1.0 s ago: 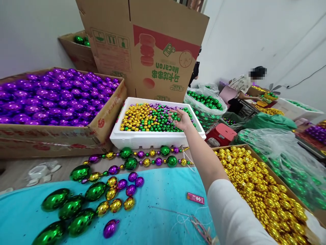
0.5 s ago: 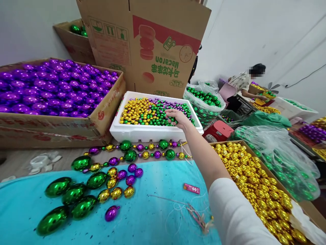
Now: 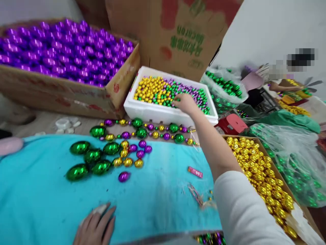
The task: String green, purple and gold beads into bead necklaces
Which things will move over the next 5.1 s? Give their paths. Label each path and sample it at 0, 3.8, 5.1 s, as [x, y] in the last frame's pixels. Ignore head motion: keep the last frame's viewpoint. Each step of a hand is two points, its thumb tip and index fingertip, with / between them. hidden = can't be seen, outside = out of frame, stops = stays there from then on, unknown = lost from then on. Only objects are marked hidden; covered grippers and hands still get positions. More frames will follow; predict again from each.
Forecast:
right hand: [172, 104]/[172, 103] [194, 107]/[186, 108] [182, 108]/[180, 105]

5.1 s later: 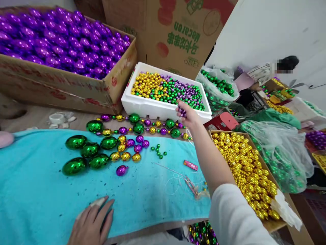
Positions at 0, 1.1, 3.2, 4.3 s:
handful of small purple beads: [182, 112] [167, 148] [164, 149] [164, 149]
right hand: [178, 105]/[176, 102] [173, 138]/[169, 136] [136, 83]/[137, 84] [155, 90]/[155, 90]

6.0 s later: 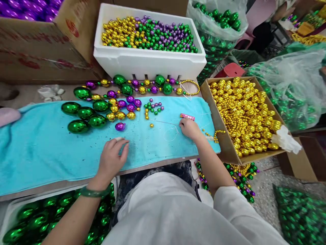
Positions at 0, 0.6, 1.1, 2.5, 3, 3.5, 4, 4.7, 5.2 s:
long needle with thread: [166, 123] [168, 72] [185, 101] [156, 123] [161, 120] [154, 129] [150, 130] [149, 130] [156, 129]
purple oval bead: [120, 127] [120, 127] [120, 127] [120, 127] [120, 127] [118, 123] [118, 119] [126, 122] [133, 120]
small green bead: hidden hidden hidden [129, 110] [168, 126] [160, 133] [159, 133] [159, 133] [166, 133]
left hand: [128, 145]/[129, 142] [159, 113]/[161, 112] [157, 116]/[157, 113] [128, 110]/[128, 105] [109, 123]/[110, 120] [122, 124]/[119, 119] [120, 121]/[116, 114] [123, 120]/[118, 113] [134, 124]/[124, 110]
right hand: [182, 124]/[179, 126] [180, 106]/[181, 108] [187, 116]/[187, 120] [167, 132]/[169, 134] [169, 129]/[171, 130] [162, 133]/[165, 136] [161, 134]/[164, 136] [163, 135]/[163, 137] [168, 134]/[169, 136]

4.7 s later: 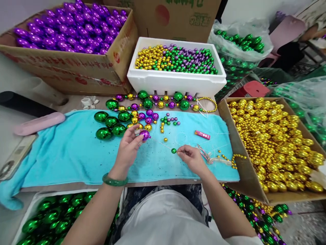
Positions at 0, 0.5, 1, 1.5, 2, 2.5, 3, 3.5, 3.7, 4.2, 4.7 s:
long needle with thread: [164, 145] [170, 145] [171, 146] [170, 147] [171, 148] [172, 148] [173, 147] [172, 136] [175, 134] [171, 139] [168, 140]
purple oval bead: [145, 135] [152, 136] [152, 136] [152, 138] [153, 139] [156, 140] [156, 139] [177, 142] [180, 140] [178, 144] [174, 145]
small green bead: [174, 150] [180, 151] [179, 151] [178, 151] [178, 152] [180, 152] [181, 151] [182, 147] [185, 145] [184, 149] [181, 149]
small gold bead: [166, 140] [166, 140] [166, 140] [166, 140] [166, 140] [166, 140] [166, 140] [166, 140] [166, 139] [155, 128] [151, 129]
left hand: [143, 134]/[139, 126] [152, 140]/[146, 125] [154, 141]/[147, 125] [153, 142]/[147, 126] [153, 143]/[146, 126] [159, 146]/[152, 129] [159, 144]/[157, 132] [165, 145]/[165, 133] [166, 141]/[168, 137] [154, 129]/[155, 125] [150, 129]/[149, 125]
right hand: [177, 152]/[177, 154] [182, 153]/[183, 154] [181, 152]/[183, 154] [180, 152]/[181, 154] [180, 153]/[182, 155] [182, 153]/[183, 154] [183, 152]/[184, 154] [183, 149]/[184, 150] [187, 147]/[188, 148] [187, 151]/[188, 153] [183, 151]/[185, 153]

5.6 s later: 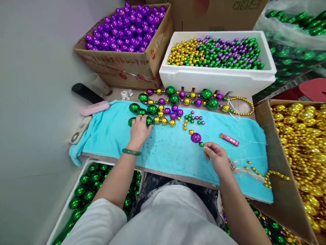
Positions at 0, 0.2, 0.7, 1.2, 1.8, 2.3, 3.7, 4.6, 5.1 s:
long needle with thread: [189, 129] [183, 132] [174, 137] [178, 139] [179, 140] [182, 144] [178, 137] [190, 88] [282, 149]
purple oval bead: [196, 137] [191, 140] [185, 144] [189, 144] [187, 146] [191, 149] [194, 148] [197, 144] [199, 141]
large green oval bead: [148, 121] [149, 122] [155, 126] [162, 130] [169, 135] [174, 144] [186, 143] [186, 146] [186, 141]
small green bead: [201, 144] [197, 146] [192, 149] [196, 150] [193, 151] [196, 153] hidden hidden [206, 143]
small gold bead: [191, 132] [185, 135] [177, 140] [181, 141] [180, 142] hidden hidden hidden [192, 140]
left hand: [152, 125]/[148, 116] [152, 127]/[150, 117] [159, 130]/[156, 118] [164, 135]/[165, 122] [168, 138]/[167, 127] [175, 155]/[171, 136] [170, 132]/[171, 132] [195, 150]/[193, 139] [194, 148]/[193, 135]
right hand: [203, 147]/[204, 148] [198, 148]/[199, 150] [194, 151]/[195, 154] [200, 153]/[199, 156] [195, 153]/[196, 156] [194, 153]/[195, 154] [194, 145]/[190, 141] [209, 126]/[203, 127] [307, 147]/[304, 148]

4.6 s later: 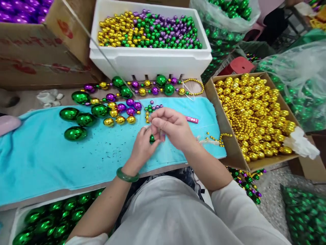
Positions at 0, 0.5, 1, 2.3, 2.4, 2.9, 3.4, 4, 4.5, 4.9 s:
long needle with thread: [115, 70] [221, 116] [174, 109] [152, 133] [152, 132] [157, 125] [154, 128] stops
gold oval bead: [131, 120] [131, 120] [131, 120] hidden hidden [131, 119] [126, 113] [121, 115] [131, 117] [131, 119]
small purple bead: hidden hidden hidden [120, 111] [120, 111] [164, 132] [164, 136] [163, 138] [164, 136] [164, 136]
left hand: [163, 139]/[158, 129] [161, 138]/[157, 125] [168, 112]/[169, 114] [119, 110]/[116, 107] [119, 110]/[116, 108] [133, 119]/[133, 116] [121, 111]/[124, 109] [114, 111]/[118, 108] [126, 117]/[126, 110] [128, 121]/[127, 110]
right hand: [156, 114]/[154, 116] [233, 110]/[232, 111] [181, 128]/[179, 130] [164, 142]/[164, 144] [165, 142]/[165, 144] [165, 136]/[166, 137] [167, 139]/[167, 141] [165, 140]/[166, 142] [166, 138]/[167, 141] [167, 138]/[167, 139]

